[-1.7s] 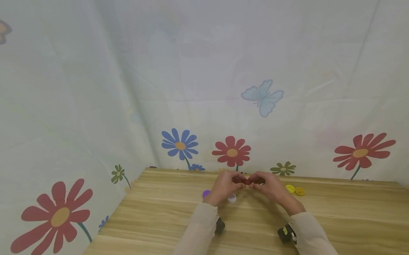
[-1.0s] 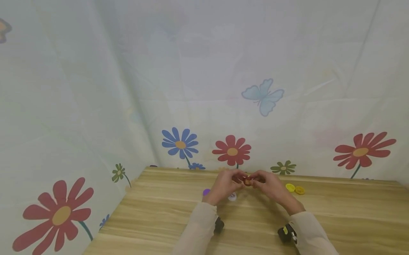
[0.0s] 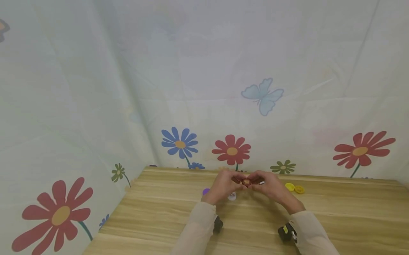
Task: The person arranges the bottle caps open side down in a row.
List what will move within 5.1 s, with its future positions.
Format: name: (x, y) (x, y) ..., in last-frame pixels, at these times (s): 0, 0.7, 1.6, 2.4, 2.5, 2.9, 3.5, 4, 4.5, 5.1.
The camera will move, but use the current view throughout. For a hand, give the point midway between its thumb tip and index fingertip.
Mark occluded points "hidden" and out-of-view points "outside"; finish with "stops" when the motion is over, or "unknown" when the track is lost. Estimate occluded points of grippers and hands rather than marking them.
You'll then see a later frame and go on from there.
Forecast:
brown bottle cap: (246, 183) (246, 188) (245, 193) (245, 195) stops
left hand: (242, 182) (241, 187) (239, 192) (239, 193) (241, 192) (246, 183) (253, 181) stops
right hand: (243, 181) (243, 187) (241, 193) (242, 193) (243, 192) (252, 184) (259, 180) (260, 180) (260, 182) (258, 182)

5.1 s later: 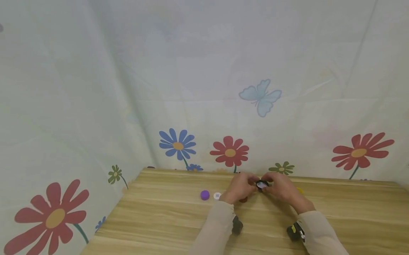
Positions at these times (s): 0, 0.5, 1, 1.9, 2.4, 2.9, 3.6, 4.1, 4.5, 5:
large black bottle cap: (261, 185) (261, 184) (261, 182) (260, 183) (259, 184) (258, 188) (257, 193) (257, 194) stops
left hand: (253, 183) (252, 183) (253, 181) (252, 182) (253, 184) (253, 187) (251, 192) (250, 194) stops
right hand: (256, 184) (257, 180) (258, 181) (257, 181) (256, 183) (254, 187) (255, 193) stops

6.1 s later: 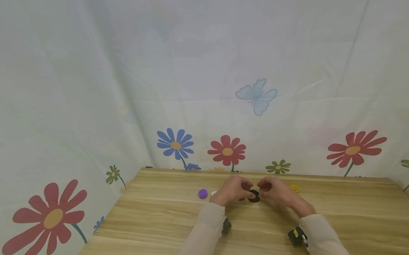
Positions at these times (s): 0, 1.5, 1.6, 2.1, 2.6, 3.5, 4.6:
left hand: (248, 190) (266, 178) (265, 179) (265, 181) (265, 182) (263, 180) (262, 178)
right hand: (253, 190) (269, 180) (270, 181) (270, 183) (269, 183) (266, 179) (266, 179)

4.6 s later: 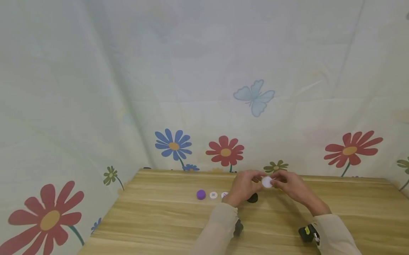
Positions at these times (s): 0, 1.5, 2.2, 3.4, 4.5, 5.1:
plain white bottle cap: (267, 182) (268, 185) (267, 190) (266, 195) (267, 196) (268, 198)
left hand: (260, 179) (261, 184) (261, 189) (259, 194) (260, 195) (269, 185)
right hand: (264, 179) (262, 185) (263, 190) (263, 195) (263, 195) (272, 180)

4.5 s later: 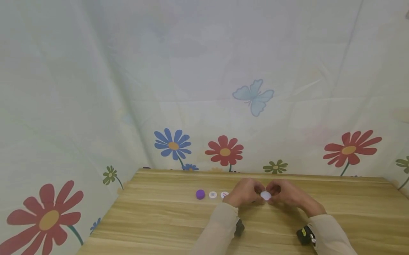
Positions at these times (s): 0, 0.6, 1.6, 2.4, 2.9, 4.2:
left hand: (259, 195) (268, 185) (276, 185) (276, 183) (271, 181) (271, 179)
right hand: (262, 194) (271, 180) (276, 185) (277, 181) stops

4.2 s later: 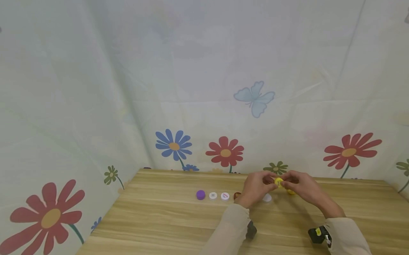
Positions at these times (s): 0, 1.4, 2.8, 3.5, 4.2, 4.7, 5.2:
bright yellow bottle cap: (279, 182) (278, 188) (277, 196) (278, 198) (279, 200) hidden hidden
left hand: (272, 180) (272, 187) (270, 195) (270, 196) (276, 189) (282, 187) (283, 188)
right hand: (274, 181) (272, 188) (273, 196) (274, 197) (282, 186) (288, 185) (288, 189)

